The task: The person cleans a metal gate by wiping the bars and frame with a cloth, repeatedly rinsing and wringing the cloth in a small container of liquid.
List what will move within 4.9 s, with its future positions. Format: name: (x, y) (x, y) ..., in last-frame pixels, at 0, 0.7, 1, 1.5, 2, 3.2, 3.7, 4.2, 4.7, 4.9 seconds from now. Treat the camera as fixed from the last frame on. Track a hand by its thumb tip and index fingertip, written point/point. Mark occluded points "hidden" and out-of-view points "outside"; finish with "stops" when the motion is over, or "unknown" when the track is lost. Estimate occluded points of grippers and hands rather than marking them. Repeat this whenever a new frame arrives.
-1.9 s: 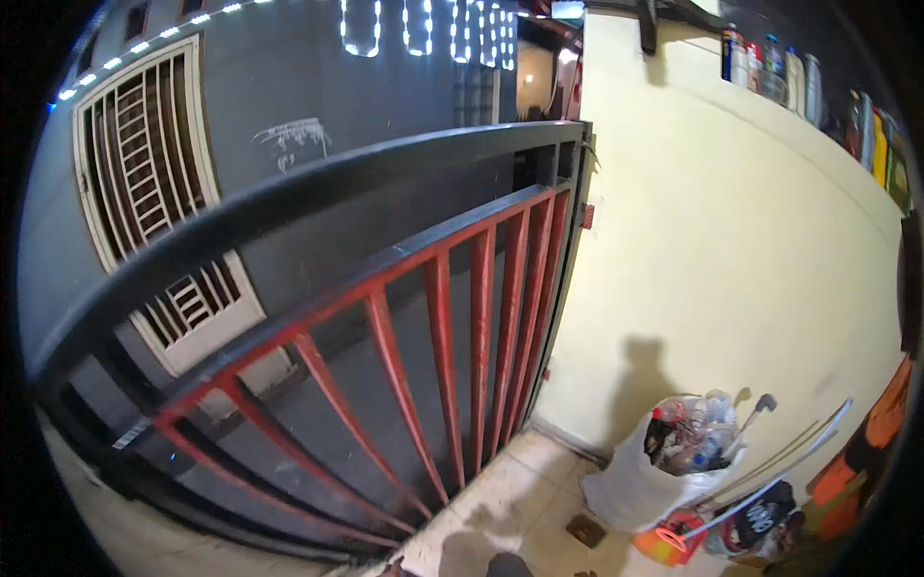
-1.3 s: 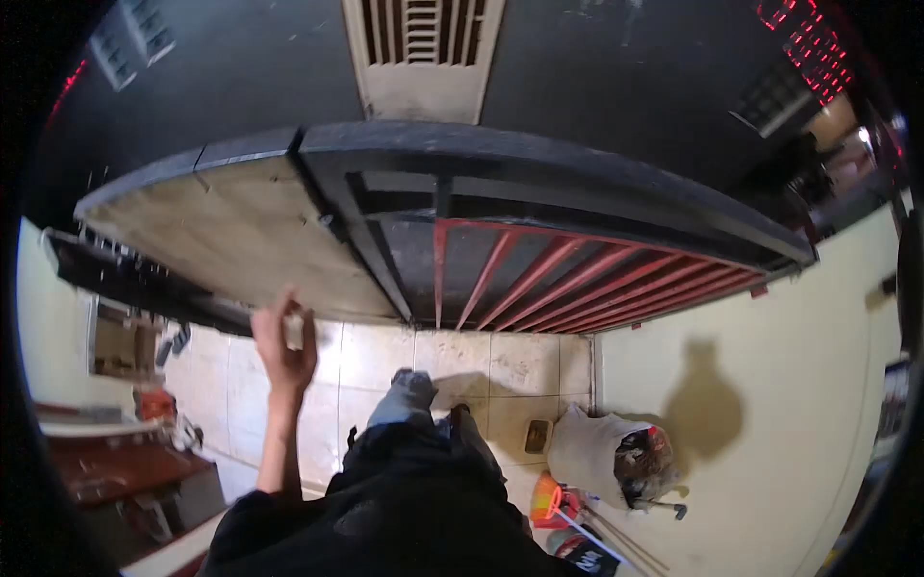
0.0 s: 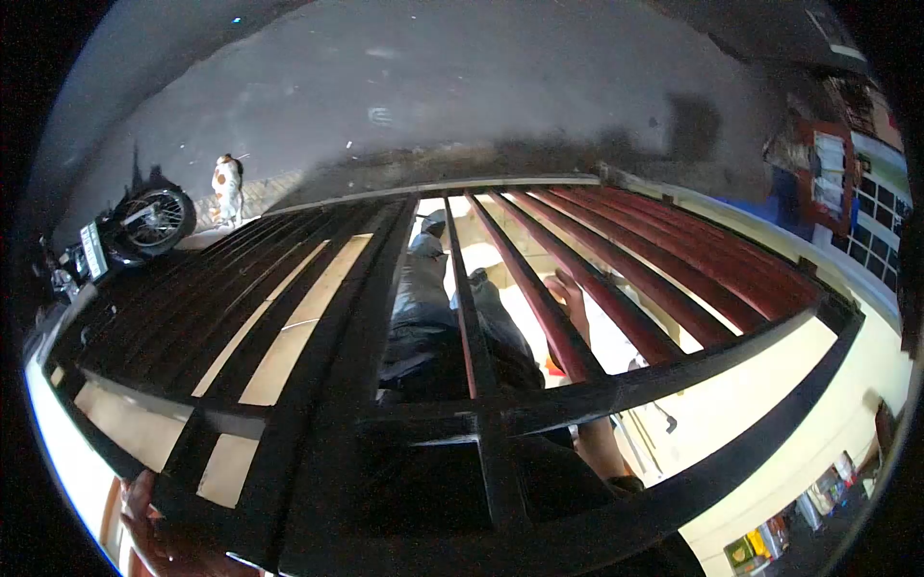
yellow-orange cloth: (554, 298) (554, 298) (554, 298) (554, 298) (554, 298) (554, 298) (560, 296) (565, 312) (560, 294) (560, 303)
left hand: (136, 503)/(128, 477) (136, 471)/(135, 454) (178, 513)/(160, 496) (209, 562)/(149, 518) outside/(119, 499) (491, 376)/(476, 363) (566, 300)/(567, 290) (562, 307)/(573, 302) (566, 296)/(560, 288) (566, 294)/(561, 296)
right hand: (542, 312)/(556, 278) (533, 317)/(541, 289) (534, 359)/(545, 339) (522, 392)/(528, 384) (500, 428)/(500, 422) (539, 394)/(539, 393) (557, 299)/(558, 298) (569, 315)/(574, 316) (556, 297)/(560, 295) (565, 303)/(568, 299)

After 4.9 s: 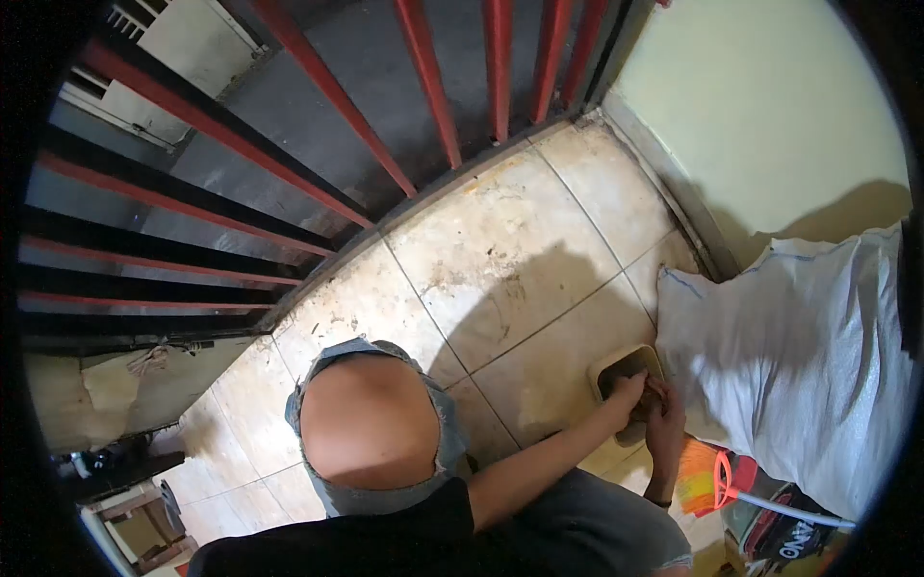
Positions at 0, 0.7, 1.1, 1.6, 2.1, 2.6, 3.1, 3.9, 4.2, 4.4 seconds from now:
yellow-orange cloth: (647, 400) (637, 390) (638, 393) (639, 407) (638, 408) hidden hidden (672, 402) (673, 366) (662, 333)
left hand: (647, 373)/(641, 383) (633, 375)/(641, 378) (642, 368)/(653, 373) (647, 387)/(660, 394) (641, 376)/(650, 390) (649, 365)/(641, 386) (659, 376)/(646, 395) (663, 387)/(649, 387) (667, 350)/(670, 356) (622, 298)/(630, 297)
right hand: (654, 398)/(655, 385) (644, 395)/(652, 382) (645, 390)/(649, 382) (657, 385)/(661, 386) (652, 389)/(643, 372) (645, 382)/(642, 371) (638, 378)/(633, 375) (658, 405)/(672, 391) (638, 384)/(673, 342) (612, 368)/(664, 319)

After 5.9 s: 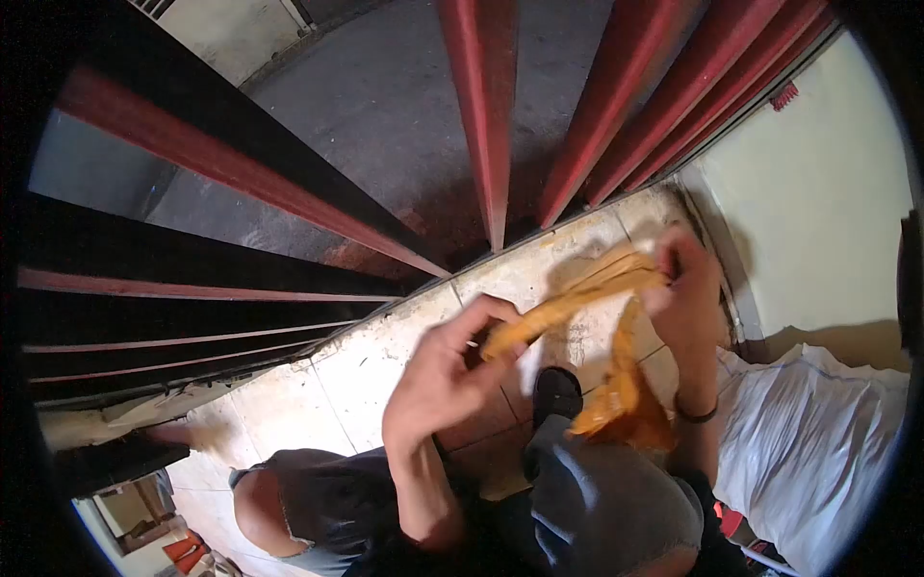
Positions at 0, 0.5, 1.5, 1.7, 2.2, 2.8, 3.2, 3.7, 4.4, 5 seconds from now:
yellow-orange cloth: (606, 325) (649, 290) (553, 327) (603, 273) (567, 266) hidden hidden hidden (511, 277) (381, 287)
left hand: (525, 349)/(527, 326) (629, 337)/(611, 276) (533, 344)/(516, 333) (306, 426)/(287, 390) (168, 450)/(161, 428) (163, 490)/(163, 471) (158, 498)/(160, 475) (161, 487)/(164, 469) (157, 507)/(161, 485) (148, 505)/(155, 488)
right hand: (628, 277)/(647, 266) (657, 300)/(680, 258) (554, 352)/(547, 329) (614, 279)/(608, 263) (592, 261)/(584, 249) (508, 160)/(507, 147) (496, 160)/(492, 146) (498, 178)/(490, 162) (519, 278)/(513, 263) (372, 268)/(369, 256)

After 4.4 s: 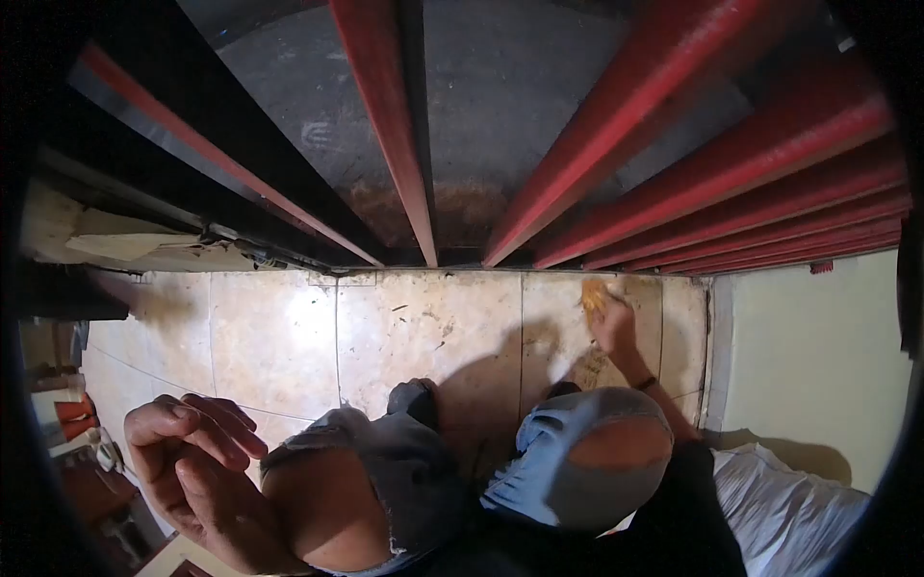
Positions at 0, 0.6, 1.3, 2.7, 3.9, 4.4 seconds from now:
yellow-orange cloth: (593, 296) (511, 250) hidden (423, 207) hidden (459, 285)
left hand: (179, 459)/(188, 404) (124, 428)/(142, 392) (188, 407)/(195, 399) (233, 424)/(239, 413) (240, 446)/(247, 438) (229, 434)/(237, 424)
right hand: (601, 300)/(599, 285) (519, 230)/(513, 217) unknown

